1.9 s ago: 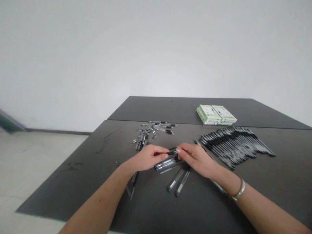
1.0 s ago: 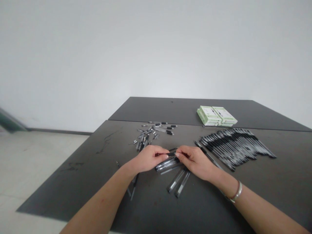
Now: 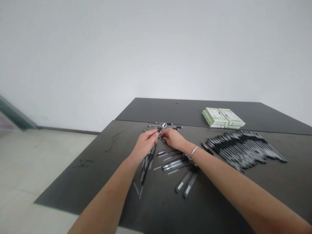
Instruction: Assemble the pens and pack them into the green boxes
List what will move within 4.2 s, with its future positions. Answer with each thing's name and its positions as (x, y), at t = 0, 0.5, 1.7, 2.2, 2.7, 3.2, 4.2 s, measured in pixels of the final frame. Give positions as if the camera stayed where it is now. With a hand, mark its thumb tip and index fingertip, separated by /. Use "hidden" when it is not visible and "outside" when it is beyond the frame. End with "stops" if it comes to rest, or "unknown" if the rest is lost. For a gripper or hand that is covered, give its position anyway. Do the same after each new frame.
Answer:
clear pen with black grip: (155, 135) (159, 137) (169, 148) (171, 150) (170, 151) (170, 151) (174, 145)
clear pen cap with black clip: hidden hidden (189, 144) (186, 147) (184, 149) (184, 150) (190, 141)
left hand: (159, 133)/(162, 135) (163, 136)/(165, 135) (173, 149)/(176, 148) (175, 152)/(179, 151) (175, 152)/(179, 153) (175, 152)/(179, 154) (173, 149)/(175, 151)
right hand: (165, 138)/(161, 137) (174, 140)/(171, 141) (189, 144)/(185, 142) (187, 148)/(181, 146) (185, 149)/(182, 147) (185, 149)/(181, 149) (190, 141)/(187, 141)

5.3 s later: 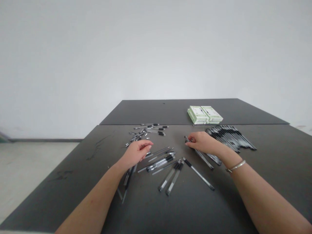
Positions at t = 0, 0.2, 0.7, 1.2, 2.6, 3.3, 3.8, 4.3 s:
clear pen barrel with black grip: hidden hidden hidden (160, 161) (160, 161) (160, 161) (160, 162) (157, 154)
thin ink refill: (159, 153) (159, 153) (159, 153) (159, 153) (159, 153) (170, 139) (176, 134) (182, 134)
left hand: (152, 147)/(153, 146) (151, 146)/(152, 145) (143, 139)/(145, 139) (149, 150)/(151, 148) (154, 155)/(155, 155) (162, 161)/(162, 161) (162, 166)/(160, 163) (158, 157)/(157, 158)
right hand: (187, 142)/(189, 143) (188, 147)/(190, 146) (189, 148)/(192, 147) (187, 144)/(189, 143) (170, 154)/(167, 154) (175, 135)/(176, 135) (185, 125)/(186, 128) (191, 121)/(192, 127)

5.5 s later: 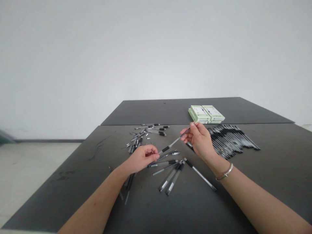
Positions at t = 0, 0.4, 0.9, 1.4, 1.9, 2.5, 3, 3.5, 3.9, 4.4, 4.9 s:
clear pen barrel with black grip: (157, 155) (157, 156) (157, 156) (156, 155) (154, 160) (151, 160) (150, 160) (152, 157) (153, 156) stops
thin ink refill: (181, 136) (182, 132) (176, 137) (167, 145) hidden hidden hidden hidden hidden hidden hidden
small silver pen tip: hidden hidden hidden hidden hidden hidden hidden (170, 142) (172, 145) (172, 148) (171, 150)
left hand: (159, 157)/(158, 158) (160, 158)/(165, 151) (160, 157)/(164, 150) (161, 157)/(163, 155) (157, 162)/(157, 161) (154, 161)/(156, 160) (155, 159)/(156, 159) (155, 158)/(157, 158) (156, 159)/(159, 158) (156, 159)/(160, 160) (157, 159)/(162, 160)
right hand: (190, 123)/(191, 127) (181, 129)/(182, 131) (171, 138)/(172, 140) (170, 139)/(168, 139) (163, 138)/(159, 139) (148, 139)/(147, 138) (152, 139)/(151, 140) (170, 142)/(168, 140) (171, 147)/(170, 144) (170, 150)/(170, 147) (169, 152)/(168, 150)

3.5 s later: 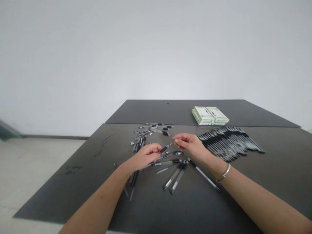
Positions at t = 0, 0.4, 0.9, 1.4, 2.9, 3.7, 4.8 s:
clear pen barrel with black grip: (157, 155) (158, 154) (160, 155) (159, 156) (160, 156) (160, 156) (155, 147)
small silver pen tip: (175, 141) (177, 144) (177, 147) (176, 149) (174, 152) (174, 153) (169, 140)
left hand: (160, 156)/(162, 157) (161, 157)/(164, 157) (160, 157)/(164, 159) (162, 157)/(166, 159) (165, 159)/(169, 157) (164, 159)/(169, 156) (160, 148)/(163, 147)
right hand: (174, 141)/(173, 140) (176, 146)/(175, 144) (175, 149)/(175, 146) (174, 151)/(172, 149) (173, 150)/(175, 159) (174, 153)/(176, 160) (186, 137)/(183, 139)

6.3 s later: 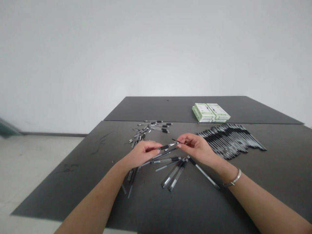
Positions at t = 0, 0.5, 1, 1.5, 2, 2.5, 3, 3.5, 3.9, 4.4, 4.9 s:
clear pen barrel with black grip: (156, 150) (156, 149) (157, 151) (158, 153) (159, 153) (159, 153) (156, 149) (150, 141) (144, 138) (139, 133) (138, 132)
small silver pen tip: (172, 144) (171, 144) hidden hidden hidden hidden (170, 144) (163, 131) (156, 128) (150, 122) (146, 119)
clear pen cap with black clip: (177, 142) (179, 142) (177, 146) (176, 149) (175, 150) (176, 150) (180, 140) (179, 151) (177, 152) hidden hidden
left hand: (160, 151)/(165, 150) (160, 151)/(165, 150) (161, 153)/(167, 151) (161, 155)/(168, 154) (162, 154)/(166, 156) (163, 155)/(166, 157) (160, 150)/(163, 150) (154, 141)/(157, 139) (150, 138)/(152, 136) (143, 133)/(146, 130) (140, 130)/(144, 129)
right hand: (177, 146)/(178, 144) (178, 146)/(178, 143) (176, 148)/(174, 146) (176, 150)/(173, 148) (174, 152)/(172, 150) (174, 152)/(171, 151) (179, 143)/(178, 140) (179, 153)/(177, 151) (179, 154)/(176, 152) (167, 148)/(164, 150) (143, 151)/(140, 154)

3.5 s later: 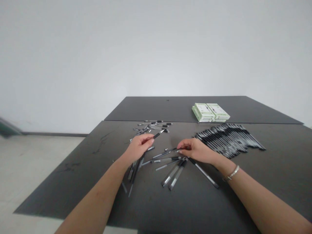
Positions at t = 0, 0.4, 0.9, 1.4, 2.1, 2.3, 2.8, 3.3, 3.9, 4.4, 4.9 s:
clear pen barrel with black grip: (150, 141) (145, 138) (140, 133) (138, 132) (142, 135) (144, 137) (155, 148) (156, 150) (158, 152) stops
small silver pen tip: (163, 131) (157, 128) (150, 121) (146, 118) (152, 122) (158, 127) (170, 142) hidden hidden hidden hidden
clear pen cap with black clip: (151, 148) (151, 148) (151, 148) (151, 146) (150, 144) (164, 143) (180, 142) (178, 145) (175, 149) (175, 151) (176, 148)
left hand: (155, 141)/(157, 139) (150, 138)/(152, 136) (143, 132)/(147, 130) (141, 130)/(144, 129) (145, 133)/(148, 132) (149, 137)/(153, 135) (159, 150)/(163, 149) (160, 152)/(165, 151) (162, 154)/(167, 153) stops
right hand: (179, 152)/(177, 151) (179, 154)/(176, 152) (167, 147)/(164, 149) (143, 151)/(140, 154) (151, 147)/(149, 147) (163, 144)/(162, 145) (178, 144)/(175, 140) (178, 147)/(174, 142) (175, 151)/(172, 147) (175, 152)/(170, 149) (174, 150)/(172, 146)

